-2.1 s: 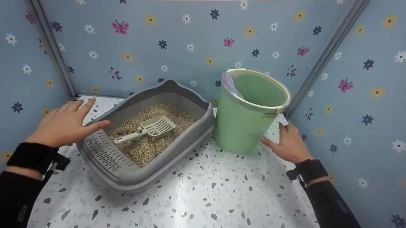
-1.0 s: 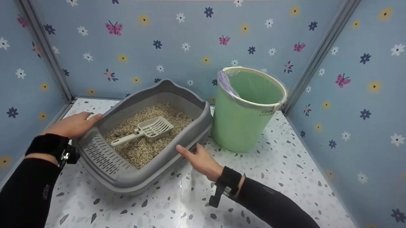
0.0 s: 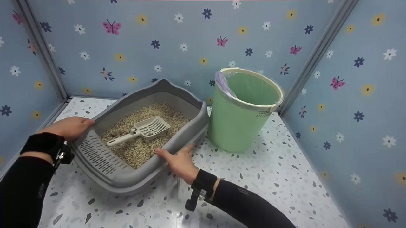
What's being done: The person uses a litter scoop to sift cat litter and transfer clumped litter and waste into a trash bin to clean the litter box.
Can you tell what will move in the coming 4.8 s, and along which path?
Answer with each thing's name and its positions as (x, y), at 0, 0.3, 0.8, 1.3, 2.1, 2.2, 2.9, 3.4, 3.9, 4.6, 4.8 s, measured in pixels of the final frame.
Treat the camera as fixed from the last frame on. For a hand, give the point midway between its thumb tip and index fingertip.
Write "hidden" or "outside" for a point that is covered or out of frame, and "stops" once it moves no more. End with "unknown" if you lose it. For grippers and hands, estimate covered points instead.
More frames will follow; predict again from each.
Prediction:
gray litter box: (141, 136) (142, 137) (150, 137) (155, 137) (160, 137) (161, 137) (164, 138) stops
left hand: (87, 117) (87, 124) (90, 138) (98, 145) (107, 148) (109, 149) (114, 154) (116, 149) (119, 142) stops
right hand: (173, 143) (178, 141) (185, 135) (188, 137) (192, 142) (195, 142) (200, 144) (200, 144) (199, 143) (170, 140) (157, 143)

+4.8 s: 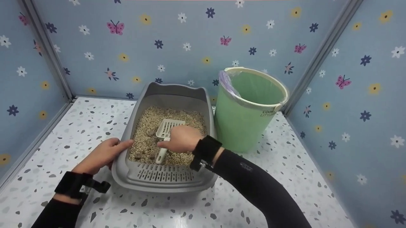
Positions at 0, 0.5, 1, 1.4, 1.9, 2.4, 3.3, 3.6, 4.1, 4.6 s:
cream slotted litter scoop: (169, 132) (169, 132) (169, 130) (169, 130) (168, 129) (168, 129) (162, 129) (166, 127) (174, 126) (188, 142)
right hand: (162, 143) (156, 150) (158, 153) (160, 152) (164, 150) (161, 152) (171, 139) (174, 133) (187, 124) (199, 128)

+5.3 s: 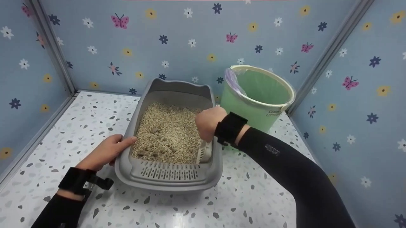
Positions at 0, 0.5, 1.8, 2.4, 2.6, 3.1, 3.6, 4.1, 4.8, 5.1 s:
cream slotted litter scoop: (204, 151) (201, 152) (186, 152) (166, 151) (164, 151) (158, 150) (152, 147) (151, 146) (152, 137) (154, 133)
right hand: (205, 127) (204, 135) (190, 146) (171, 151) (170, 150) (165, 149) (164, 149) (162, 148) (162, 140) (163, 137)

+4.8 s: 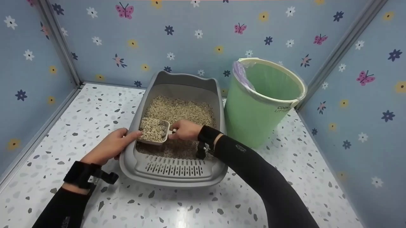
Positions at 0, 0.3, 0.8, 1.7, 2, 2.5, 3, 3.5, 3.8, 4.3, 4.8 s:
cream slotted litter scoop: (157, 131) (159, 127) (164, 114) (182, 105) (189, 107) (197, 125) (200, 132) stops
right hand: (167, 134) (168, 131) (173, 123) (192, 115) (200, 117) (208, 130) (213, 135) stops

